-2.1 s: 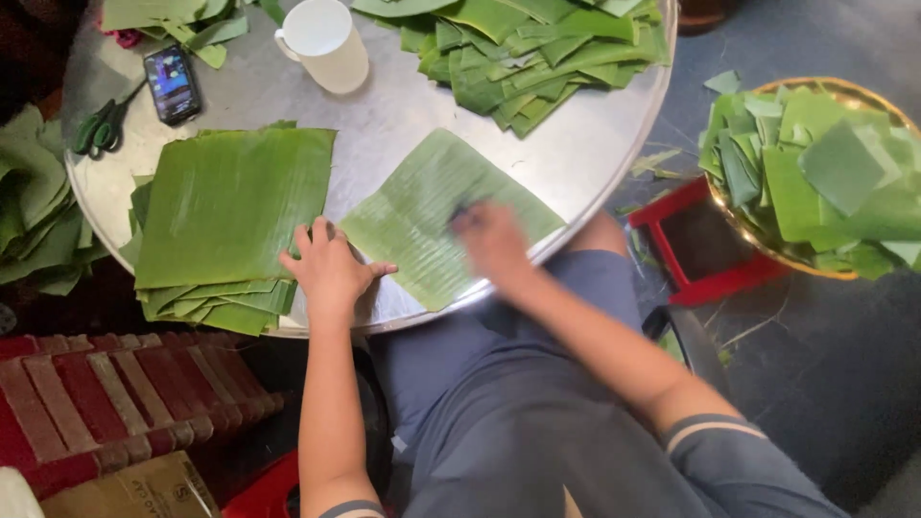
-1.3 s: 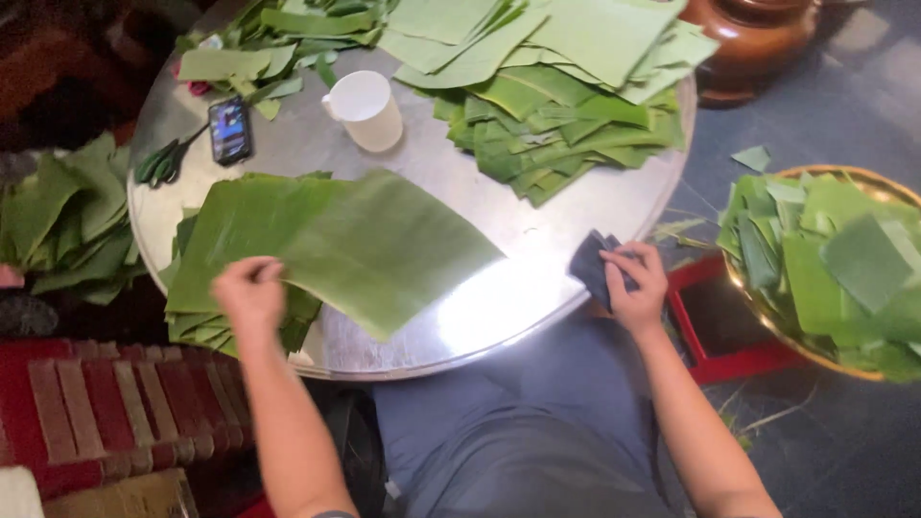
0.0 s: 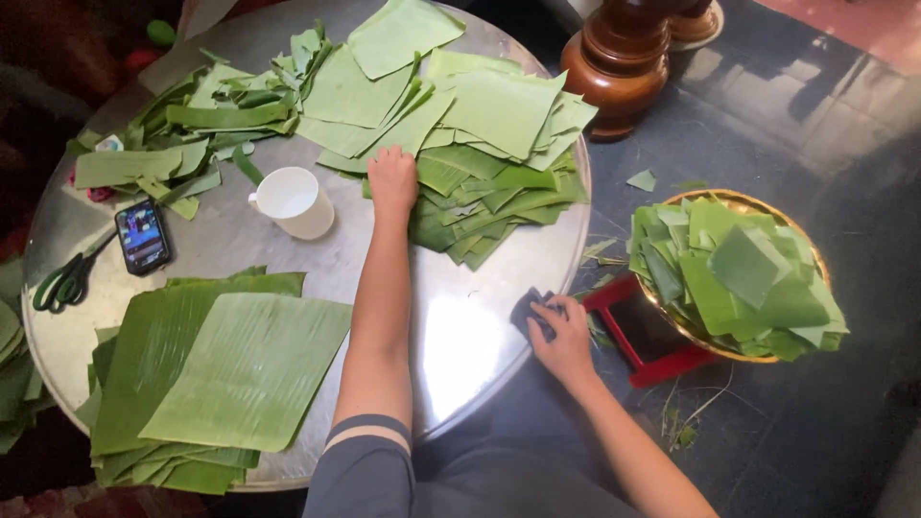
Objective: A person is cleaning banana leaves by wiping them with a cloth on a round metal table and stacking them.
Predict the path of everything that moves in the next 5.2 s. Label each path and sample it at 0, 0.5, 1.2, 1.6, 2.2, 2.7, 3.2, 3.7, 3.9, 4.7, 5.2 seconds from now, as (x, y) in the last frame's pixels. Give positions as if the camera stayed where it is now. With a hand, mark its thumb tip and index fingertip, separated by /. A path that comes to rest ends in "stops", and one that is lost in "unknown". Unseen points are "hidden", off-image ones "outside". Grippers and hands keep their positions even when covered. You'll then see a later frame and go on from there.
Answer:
dark wiping cloth: (531, 312) (534, 315) (481, 431) (484, 384) (434, 357) (350, 367) (472, 377) (357, 348) (373, 324) (413, 253) (421, 329)
square green banana leaf piece: (396, 132) (417, 271) (449, 355) (449, 355) (396, 342) (399, 325) (411, 332) (442, 346) (431, 347) (416, 364) (415, 360)
left hand: (404, 169)/(405, 168) (379, 353)/(386, 342) (439, 382)/(444, 359) (476, 456)/(455, 402) (394, 415)/(373, 399) (396, 406)/(368, 393) (405, 390)/(368, 383) (387, 400)/(356, 370) (389, 401)/(353, 370) (381, 404)/(348, 371) (377, 406)/(342, 376)
right hand: (530, 319)/(531, 306) (537, 316)/(535, 310) (481, 435)/(481, 421) (487, 381)/(492, 368) (432, 360)/(431, 343) (358, 373)/(347, 370) (484, 386)/(468, 381) (361, 366)/(354, 354) (374, 335)/(364, 327) (416, 261)/(411, 255) (426, 334)/(415, 330)

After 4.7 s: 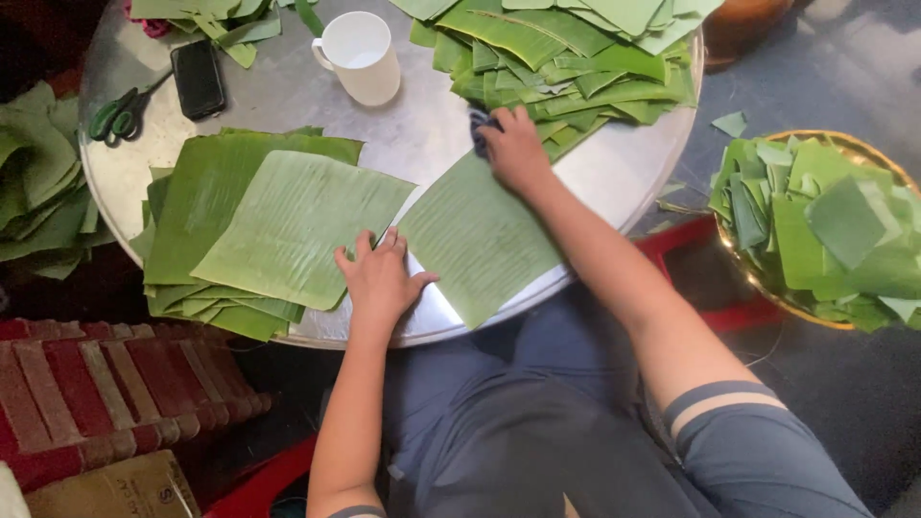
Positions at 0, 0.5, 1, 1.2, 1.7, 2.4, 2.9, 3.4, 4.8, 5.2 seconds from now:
dark wiping cloth: (484, 131) (481, 212) (449, 271) (534, 212) (621, 213) (395, 251) (447, 135) (512, 167) (611, 198) (610, 200)
square green banana leaf piece: (482, 233) (480, 228) (478, 225) (474, 227) (481, 243) (487, 215) (455, 232) (457, 225) (286, 219) (286, 219)
left hand: (432, 277)/(403, 240) (427, 280)/(395, 245) (418, 276)/(393, 242) (420, 278)/(395, 244) (451, 329)/(462, 322) (392, 277)/(389, 265) (384, 279)/(381, 264) (400, 264)/(382, 267) (494, 113)/(502, 101) (531, 63)/(530, 65)
right hand: (486, 140)/(481, 134) (486, 218)/(475, 212) (450, 298)/(435, 290) (533, 231)/(524, 225) (640, 192)/(638, 171) (400, 263)/(386, 248) (447, 148)/(438, 138) (512, 173)/(510, 164) (612, 209)/(608, 199) (609, 209)/(604, 200)

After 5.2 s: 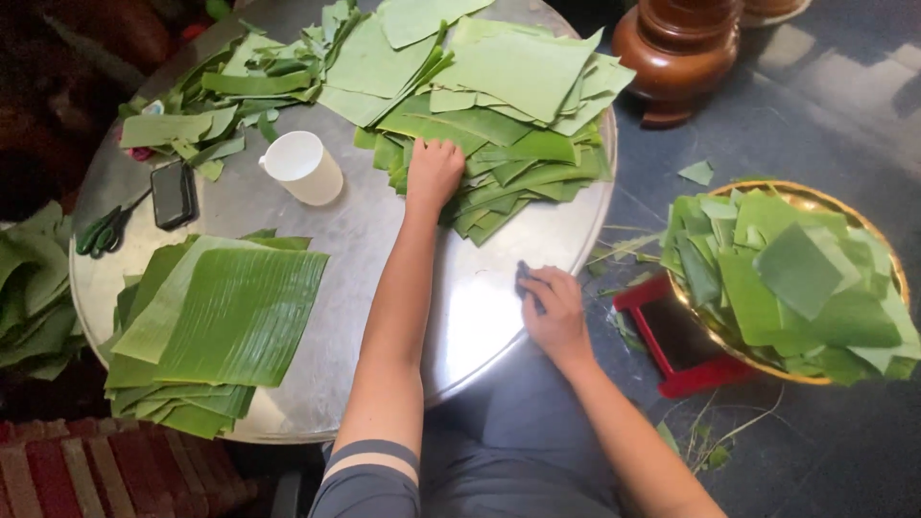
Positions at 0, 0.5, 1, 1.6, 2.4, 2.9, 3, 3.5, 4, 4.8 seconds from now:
dark wiping cloth: (527, 282) (531, 284) (381, 360) (385, 245) (504, 276) (423, 248) (426, 231) (457, 285) (389, 361) (332, 331)
large bright green banana leaf piece: (439, 132) (407, 202) (415, 305) (398, 318) (410, 316) (401, 321) (403, 323) (395, 341) (359, 304) (403, 304)
left hand: (453, 159)/(453, 161) (403, 257)/(407, 257) (380, 415)/(384, 392) (384, 411)/(382, 398) (393, 411)/(386, 399) (397, 417)/(387, 403) (395, 416)/(387, 403) (392, 434)/(389, 425) (264, 294)/(275, 295) (308, 332)/(315, 332)
right hand: (528, 290)/(520, 283) (534, 289)/(527, 284) (389, 378)/(377, 372) (389, 256)/(380, 252) (511, 290)/(499, 284) (431, 258)/(419, 251) (431, 238)/(423, 234) (453, 264)/(444, 245) (392, 354)/(377, 336) (346, 346)/(333, 342)

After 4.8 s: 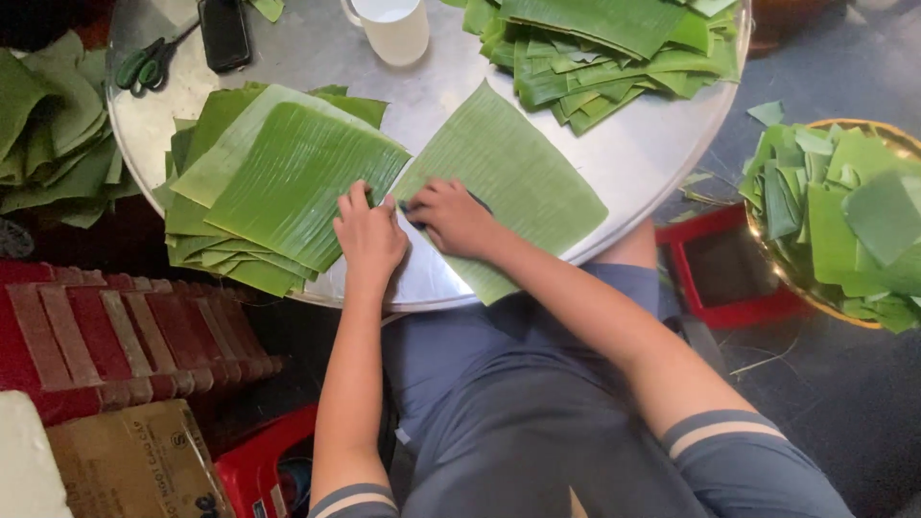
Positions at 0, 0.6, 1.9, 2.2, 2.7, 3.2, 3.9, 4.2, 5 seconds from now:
dark wiping cloth: (413, 211) (421, 196) (433, 233) (550, 161) (562, 200) (604, 188) (605, 194) (606, 195) (460, 179)
large bright green banana leaf piece: (499, 190) (498, 205) (497, 207) (492, 210) (486, 190) (486, 206) (336, 175) stops
dark green banana leaf piece: (593, 20) (593, 20) (593, 20) (593, 20) (593, 20) (593, 20) (593, 20) (593, 18) (542, 199)
left hand: (388, 208)/(392, 211) (425, 245)/(391, 202) (418, 243)/(389, 203) (430, 243)/(392, 202) (427, 239)/(390, 198) (389, 194)/(382, 194) (551, 70)/(573, 40) (603, 58)/(602, 63) (459, 226)/(451, 198)
right hand: (426, 229)/(412, 223) (430, 212)/(410, 201) (445, 258)/(424, 234) (552, 179)/(543, 166) (564, 220)/(554, 201) (604, 202)/(598, 182) (603, 210)/(599, 192) (604, 212)/(600, 196) (468, 192)/(458, 178)

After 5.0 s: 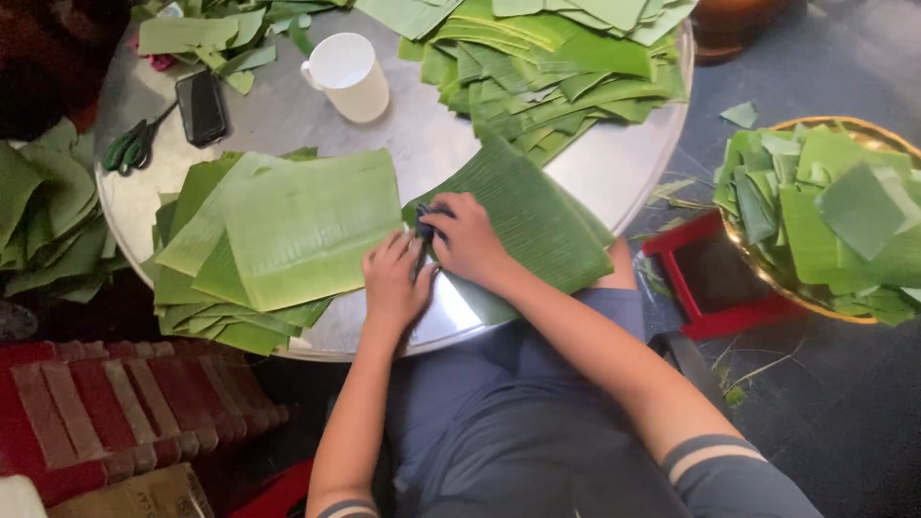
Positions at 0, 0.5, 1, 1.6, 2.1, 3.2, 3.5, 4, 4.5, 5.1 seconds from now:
dark wiping cloth: (426, 222) (498, 169) (527, 211) (600, 210) (650, 230) (411, 228) (455, 305) (413, 231) (430, 230) (445, 288)
dark green banana leaf piece: (511, 230) (495, 237) (495, 230) (493, 224) (532, 287) (491, 235) (490, 240) (496, 248) (491, 253) (488, 246)
left hand: (432, 265)/(422, 239) (435, 265)/(420, 236) (430, 264)/(418, 235) (431, 269)/(426, 244) (466, 320)/(480, 302) (423, 273)/(408, 248) (416, 272)/(408, 246) (438, 295)/(408, 248) (440, 300)/(408, 246) (428, 294)/(405, 245)
right hand: (436, 233)/(424, 221) (501, 179)/(490, 168) (532, 227)/(522, 208) (599, 225)/(590, 207) (647, 220)/(656, 206) (415, 237)/(416, 236) (454, 320)/(456, 315) (424, 255)/(408, 236) (436, 241)/(421, 234) (461, 315)/(434, 292)

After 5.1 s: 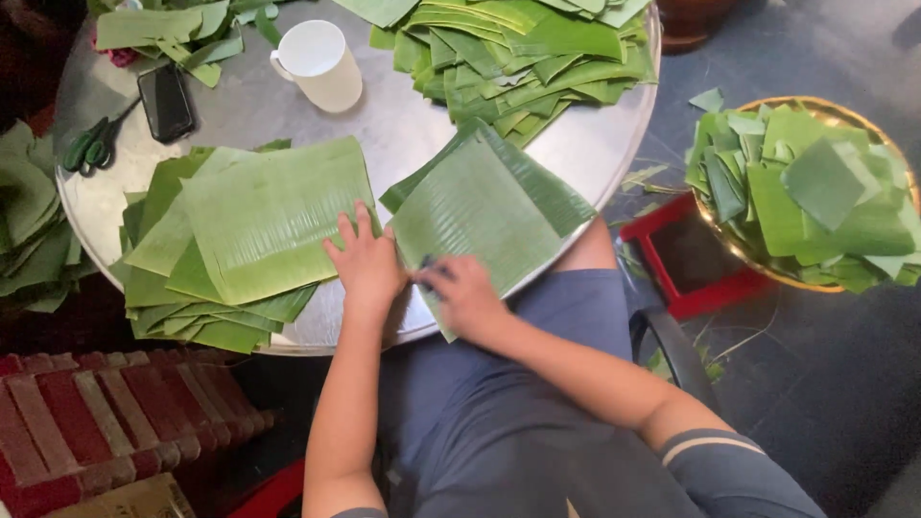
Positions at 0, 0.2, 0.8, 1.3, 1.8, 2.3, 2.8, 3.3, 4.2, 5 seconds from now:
dark wiping cloth: (430, 273) (532, 205) (551, 189) (532, 200) (422, 167) (463, 181) (466, 249) (601, 203) (407, 238) (391, 229)
dark green banana leaf piece: (472, 230) (464, 235) (399, 223) (255, 224) stops
dark green banana leaf piece: (547, 190) (547, 190) (547, 190) (547, 190) (472, 185) (449, 194) (463, 214) (462, 256) (447, 251) (434, 245)
left hand: (413, 280)/(389, 232) (424, 284)/(390, 238) (282, 251)/(296, 251) (359, 246)/(345, 234) (394, 238)/(395, 223) (388, 237)/(392, 223) (399, 243)/(390, 225) (468, 317)/(470, 300) (408, 266)/(391, 242) (411, 275)/(393, 252)
right hand: (447, 300)/(419, 277) (530, 221)/(523, 200) (549, 202)/(542, 182) (532, 212)/(525, 198) (432, 179)/(418, 171) (469, 205)/(455, 191) (454, 241)/(456, 245) (598, 187)/(603, 169) (409, 226)/(404, 190) (399, 219)/(395, 216)

